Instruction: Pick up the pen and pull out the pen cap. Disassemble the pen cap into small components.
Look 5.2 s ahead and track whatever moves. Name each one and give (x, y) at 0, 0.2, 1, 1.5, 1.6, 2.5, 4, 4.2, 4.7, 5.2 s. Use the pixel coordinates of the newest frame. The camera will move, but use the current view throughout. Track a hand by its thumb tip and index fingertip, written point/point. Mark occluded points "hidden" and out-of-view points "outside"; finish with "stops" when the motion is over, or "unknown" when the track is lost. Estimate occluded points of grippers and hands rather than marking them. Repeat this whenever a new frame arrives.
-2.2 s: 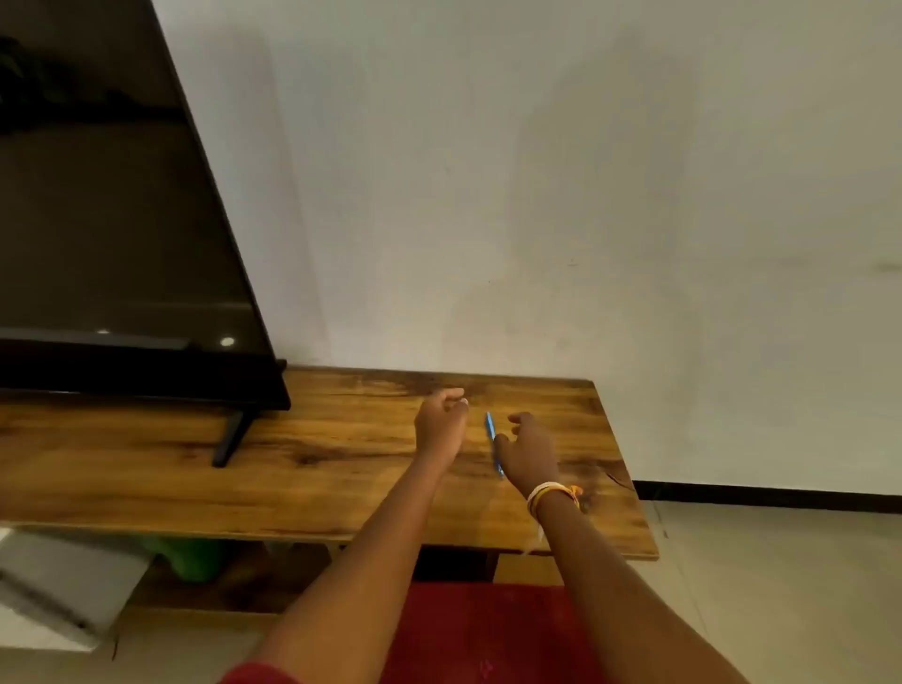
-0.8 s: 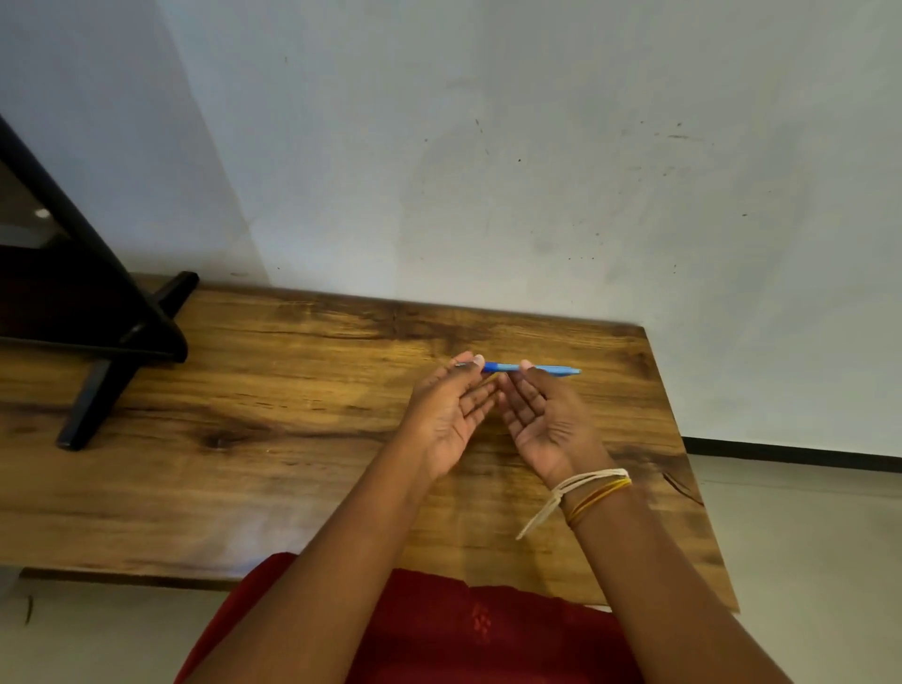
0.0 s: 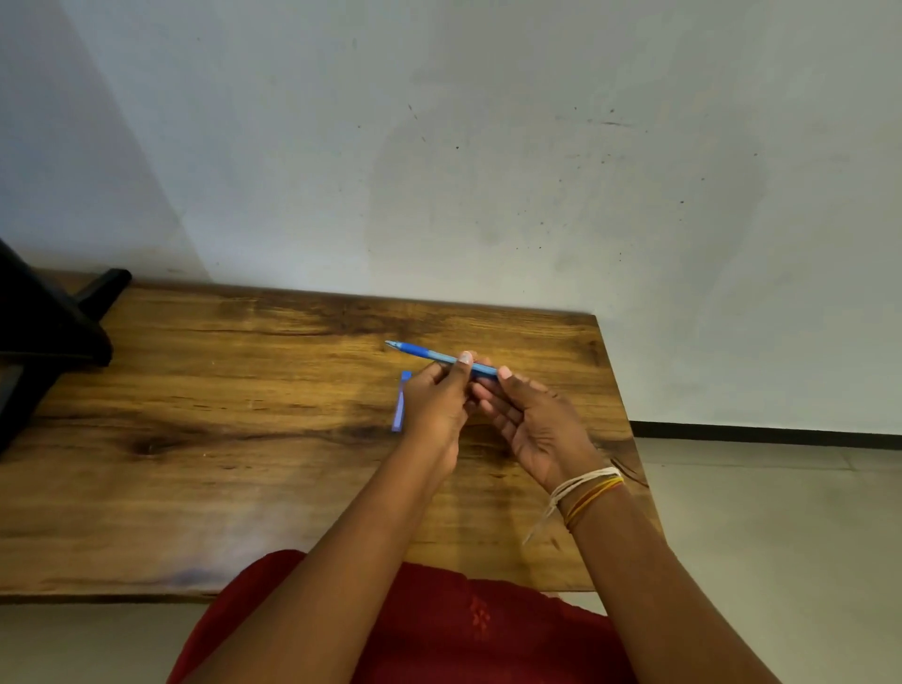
blue mechanical pencil: (445, 360) (450, 366) (471, 378) (465, 370) (465, 370) (460, 381) (492, 402) (490, 403) (471, 373) (471, 373)
translucent blue pencil end cap: (502, 374) (511, 381) (544, 408) hidden hidden hidden (545, 411) stops
tiny white pencil eraser: hidden (504, 375) (514, 408) (508, 398) (507, 396) (516, 396) (563, 403) stops
left hand: (471, 356)/(482, 361) (470, 359)/(484, 365) (493, 381)/(494, 384) (485, 371)/(488, 373) (485, 370)/(487, 372) (477, 374)/(480, 379) (506, 403)/(493, 416) (503, 401)/(491, 416) (425, 374)/(415, 389) (410, 399)/(399, 406)
right hand: (495, 372)/(485, 371) (517, 372)/(502, 376) (549, 404)/(551, 402) (531, 392)/(530, 392) (511, 395)/(510, 394) (520, 399)/(518, 399) (577, 398)/(574, 405) (574, 396)/(574, 406) (541, 372)/(536, 376) (448, 377)/(442, 375)

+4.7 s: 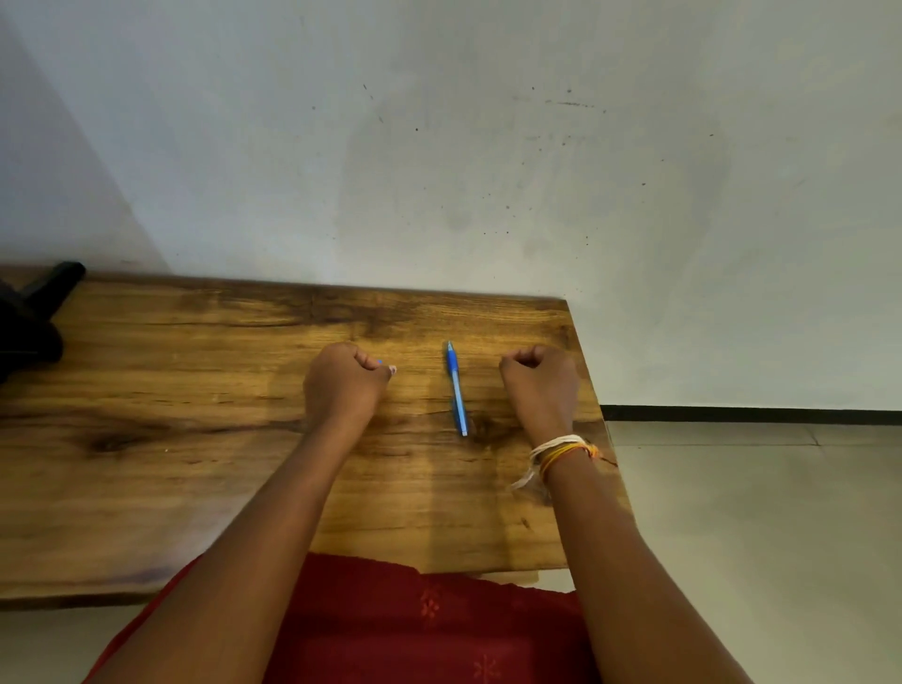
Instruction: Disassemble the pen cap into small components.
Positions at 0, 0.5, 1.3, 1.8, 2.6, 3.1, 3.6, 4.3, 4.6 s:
translucent purple lead case: (370, 388) (371, 385) (353, 356) (349, 362) (320, 360) (300, 362) (304, 360) (329, 353) (330, 359)
left hand: (392, 361)/(382, 376) (377, 386)/(366, 394) (364, 339)/(375, 344) (357, 345)/(372, 350) (330, 344)/(347, 347) (308, 346)/(322, 353) (313, 345)/(320, 355) (336, 337)/(335, 342) (338, 343)/(337, 351)
right hand: (506, 356)/(501, 359) (414, 363)/(408, 361) (386, 349)/(383, 352) (383, 354)/(382, 357) (377, 355)/(372, 358) (379, 360)/(378, 359) (379, 358)/(371, 359) (369, 359)/(355, 365) (372, 360)/(359, 365)

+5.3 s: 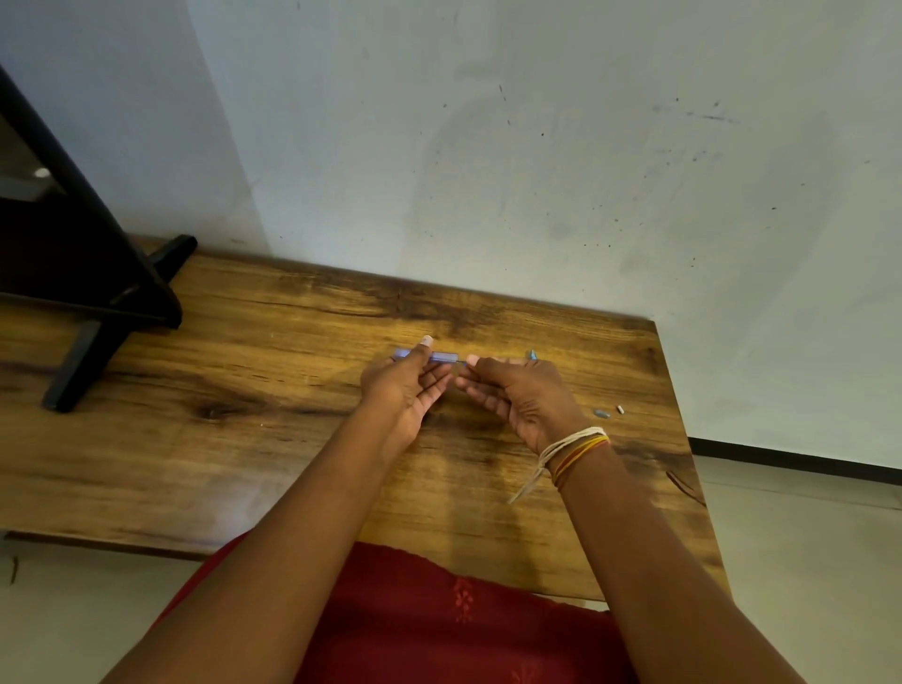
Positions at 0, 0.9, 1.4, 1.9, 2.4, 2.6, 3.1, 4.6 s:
translucent purple lead case: (426, 355) (427, 345) (428, 345) (470, 347) (468, 343) (474, 344) (473, 353) (471, 359)
thin pencil lead: (462, 361) (479, 332) (478, 335) (488, 328) (488, 323) (494, 325) hidden hidden
left hand: (435, 344)/(434, 350) (431, 334)/(435, 344) (431, 335)/(436, 345) (467, 350)/(471, 348) (465, 346)/(469, 347) (472, 348)/(474, 349) (467, 350)/(482, 340) (476, 334)/(481, 338)
right hand: (465, 361)/(464, 366) (505, 318)/(503, 331) (500, 321)/(502, 336) (492, 308)/(493, 332) (491, 302)/(493, 330) (499, 307)/(494, 330) (487, 319)/(485, 340) (485, 335)/(479, 338)

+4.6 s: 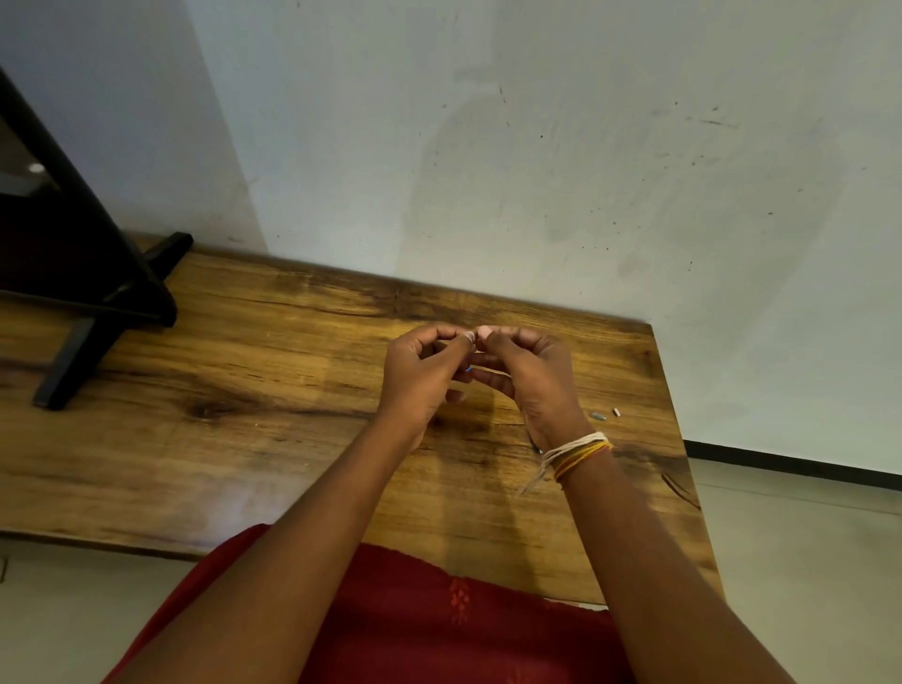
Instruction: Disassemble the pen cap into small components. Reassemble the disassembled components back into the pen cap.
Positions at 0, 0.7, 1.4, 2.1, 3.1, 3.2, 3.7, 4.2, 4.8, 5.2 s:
blue mechanical pencil: (529, 414) (529, 414) (529, 414) (529, 414) (557, 406) (566, 393) (546, 353) (533, 346) stops
translucent purple lead case: (467, 358) (489, 363) (469, 358) (476, 399) (458, 399) stops
thin pencil lead: hidden (498, 343) (530, 338) hidden (618, 366) (621, 367) (616, 349) (599, 337) stops
left hand: (471, 333)/(477, 337) (483, 335)/(487, 335) (468, 353)/(472, 347) (484, 395)/(484, 386) (551, 411)/(533, 409) (559, 400)/(546, 410) (559, 349)/(563, 351) (544, 340)/(547, 342) stops
right hand: (481, 334)/(475, 337) (509, 334)/(502, 336) (546, 324)/(546, 327) (555, 330)/(552, 332) (647, 359)/(643, 362) (648, 361)/(644, 364) (649, 339)/(638, 343) (636, 328)/(626, 332) stops

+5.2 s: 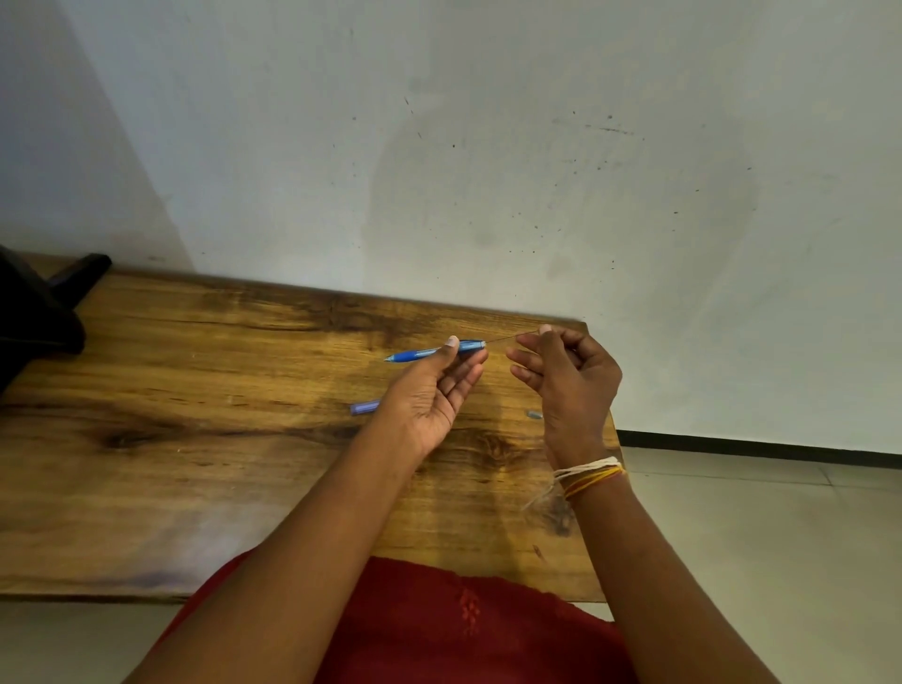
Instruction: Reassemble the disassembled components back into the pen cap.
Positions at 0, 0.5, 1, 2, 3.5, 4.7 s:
blue mechanical pencil: (435, 351) (437, 350) (441, 349) (482, 355) (479, 359) (460, 360)
tiny white pencil eraser: (551, 409) (551, 409) (551, 409) (551, 409) (503, 347) (511, 364)
left hand: (463, 346)/(468, 348) (469, 346)/(472, 347) (473, 346)/(478, 344) (489, 343)/(501, 351) (488, 351)/(494, 353) (487, 361)/(483, 358)
right hand: (545, 327)/(537, 330) (528, 330)/(520, 332) (503, 340)/(499, 339) (565, 384)/(559, 383) (511, 345)/(509, 332) (532, 366)/(538, 351)

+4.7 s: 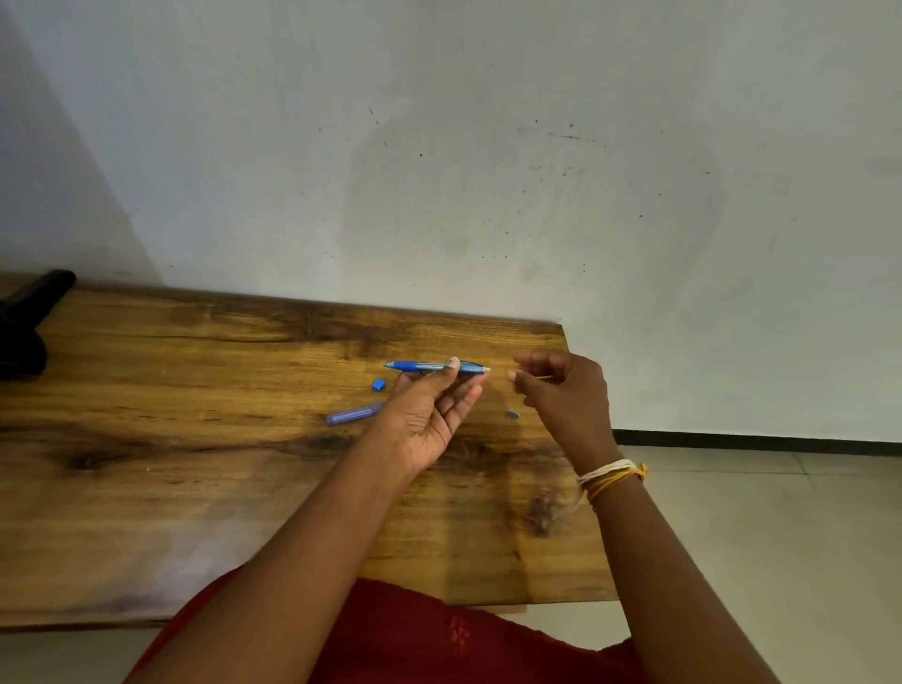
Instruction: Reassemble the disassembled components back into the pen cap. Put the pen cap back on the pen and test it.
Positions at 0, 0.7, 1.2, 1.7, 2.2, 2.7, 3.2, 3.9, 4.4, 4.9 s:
blue mechanical pencil: (437, 367) (423, 361) (427, 362) (422, 361) (425, 361) (432, 370) (456, 351) (518, 372) (543, 384) (538, 378)
translucent blue pencil end cap: (512, 415) (488, 371) (486, 370) (486, 367) (481, 367) (484, 366) (513, 346) (559, 341) (592, 350) (587, 335)
left hand: (463, 366)/(460, 364) (451, 360)/(443, 355) (455, 362)/(446, 356) (451, 360)/(449, 358) (453, 361)/(448, 355) (461, 364)/(468, 365) (456, 352)/(459, 358) (482, 385)/(482, 391) (439, 378)/(478, 415) (437, 383)/(476, 424)
right hand: (508, 370)/(514, 355) (488, 374)/(485, 366) (489, 373)/(484, 359) (490, 369)/(487, 357) (485, 371)/(483, 358) (487, 365)/(487, 358) (494, 351)/(491, 343) (567, 325)/(538, 333) (586, 332)/(583, 373) (585, 314)/(573, 367)

